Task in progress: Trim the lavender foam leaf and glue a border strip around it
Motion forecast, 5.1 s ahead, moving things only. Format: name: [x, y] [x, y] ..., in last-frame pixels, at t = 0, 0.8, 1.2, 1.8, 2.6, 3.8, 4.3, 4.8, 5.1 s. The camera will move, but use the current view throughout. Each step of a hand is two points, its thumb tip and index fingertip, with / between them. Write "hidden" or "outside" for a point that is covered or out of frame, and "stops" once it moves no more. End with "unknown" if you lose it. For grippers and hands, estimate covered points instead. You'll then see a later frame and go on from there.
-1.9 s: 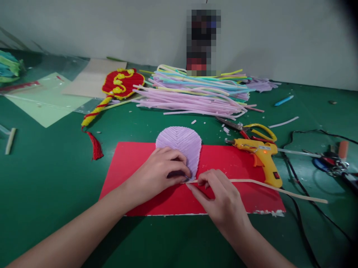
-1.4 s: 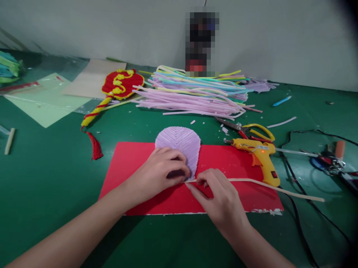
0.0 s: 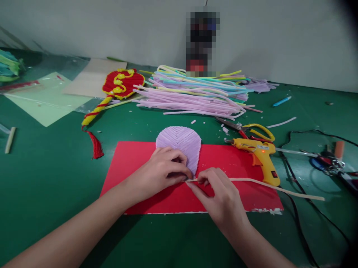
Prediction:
left hand: [186, 177]/[192, 178] [186, 177]/[191, 178] [187, 177]/[191, 178] [187, 177]/[191, 178] [185, 176]/[190, 177] [184, 176]/[189, 179] [187, 188]/[192, 177] [185, 183]/[193, 176] [184, 182]/[192, 176]
right hand: [192, 182]/[197, 185] [193, 182]/[197, 185] [193, 182]/[197, 185] [192, 182]/[197, 185] [192, 182]/[197, 185] [192, 182]/[197, 185] [206, 184]/[205, 179] [223, 179]/[216, 178] [229, 182]/[215, 177]

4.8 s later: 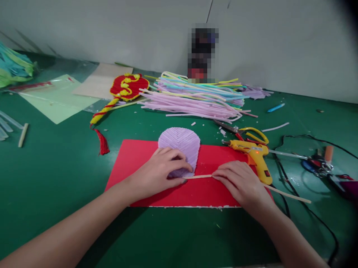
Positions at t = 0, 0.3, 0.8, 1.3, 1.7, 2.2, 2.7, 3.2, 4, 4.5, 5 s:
lavender ribbed leaf shape: [181, 148] [180, 148] [181, 148] [180, 148] [180, 148] [180, 148] [180, 149] [178, 152] [187, 159] stops
cream pipe cleaner strip: [245, 178] [245, 178] [248, 168] [242, 146] [233, 137] [223, 132] [219, 131] [221, 132] [230, 170] [224, 183] [220, 183]
left hand: [185, 179]/[192, 173] [184, 178]/[192, 173] [184, 178]/[192, 173] [185, 178]/[193, 173] [184, 177]/[194, 174] [184, 177]/[192, 174] [181, 177]/[191, 173] [163, 141]/[164, 139] [182, 143]/[187, 136] [180, 172]/[182, 174] [176, 179]/[178, 180]
right hand: [220, 177]/[213, 176] [225, 179]/[213, 175] [220, 176]/[212, 175] [218, 163]/[205, 169] [213, 157]/[201, 165] [205, 158]/[198, 165] [204, 158]/[198, 165] [205, 156]/[199, 165] [199, 185]/[188, 186] [195, 189]/[186, 189] [197, 189]/[185, 188]

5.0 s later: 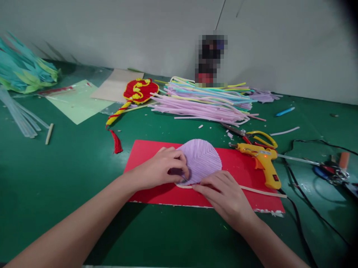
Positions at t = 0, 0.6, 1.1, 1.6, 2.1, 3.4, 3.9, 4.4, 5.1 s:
cream pipe cleaner strip: [227, 185] [228, 189] [216, 246] stops
yellow hot glue gun: [263, 159] [263, 159] [263, 159] [281, 159] [231, 207] [225, 204] stops
right hand: [205, 189]/[193, 187] [202, 190]/[194, 187] [278, 172]/[283, 169] [271, 167]/[286, 168] [223, 219]/[237, 217] [220, 222]/[228, 209] [220, 223]/[227, 209] [221, 225]/[228, 210] [223, 225]/[227, 214]

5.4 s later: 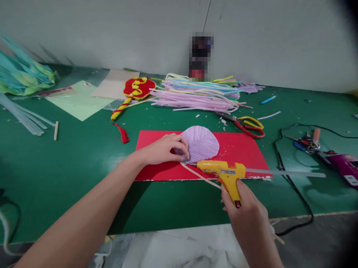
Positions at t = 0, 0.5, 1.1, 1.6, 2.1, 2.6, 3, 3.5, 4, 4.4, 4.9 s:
yellow hot glue gun: [227, 174] [229, 175] [232, 175] [233, 174] [236, 174] [231, 174] [232, 174] [235, 174] stops
right hand: [223, 186]/[226, 187] [225, 187]/[228, 186] [227, 186]/[230, 187] [226, 185]/[230, 189] [229, 186]/[233, 188] [227, 186]/[229, 187] [228, 187]/[230, 187] [230, 186]/[233, 189] [225, 184]/[233, 185] [230, 185]/[233, 185] [232, 186]/[234, 185]

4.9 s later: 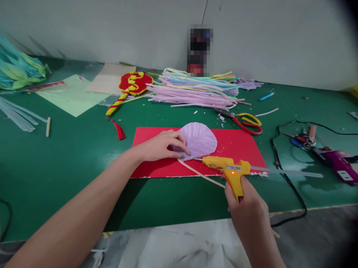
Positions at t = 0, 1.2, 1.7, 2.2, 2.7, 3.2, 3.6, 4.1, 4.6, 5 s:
cream pipe cleaner strip: [218, 184] [218, 184] [227, 183] [235, 170] [230, 159] [228, 158] stops
yellow hot glue gun: [233, 170] [276, 148] stops
left hand: [183, 156]/[188, 156] [183, 155]/[189, 156] [186, 156]/[188, 157] [186, 156]/[188, 157] [185, 156]/[188, 157] [185, 163]/[187, 157] [189, 164]/[187, 158] [187, 160]/[188, 159] [182, 154]/[188, 157] [184, 156]/[187, 156]
right hand: [229, 182]/[231, 181] [273, 153]/[286, 154] [208, 177]/[204, 179] [218, 166]/[206, 169] [216, 159]/[206, 159] [215, 159]/[206, 159] stops

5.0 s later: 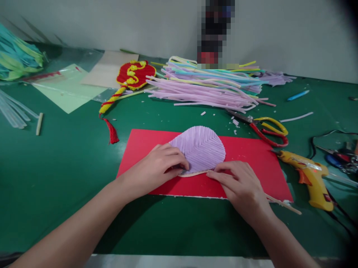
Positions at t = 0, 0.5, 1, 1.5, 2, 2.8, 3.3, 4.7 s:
cream pipe cleaner strip: [237, 179] [229, 162] [234, 171] [238, 172] stops
left hand: [184, 171]/[188, 172] [184, 171]/[187, 173] [183, 171]/[188, 171] [183, 171]/[188, 171] [182, 169]/[188, 171] [182, 172]/[188, 171] [166, 142]/[173, 140] [164, 141]/[170, 139]
right hand: [222, 175]/[208, 173] [202, 182]/[203, 173] [200, 177]/[195, 177] [202, 174]/[198, 176] [202, 172]/[196, 173] stops

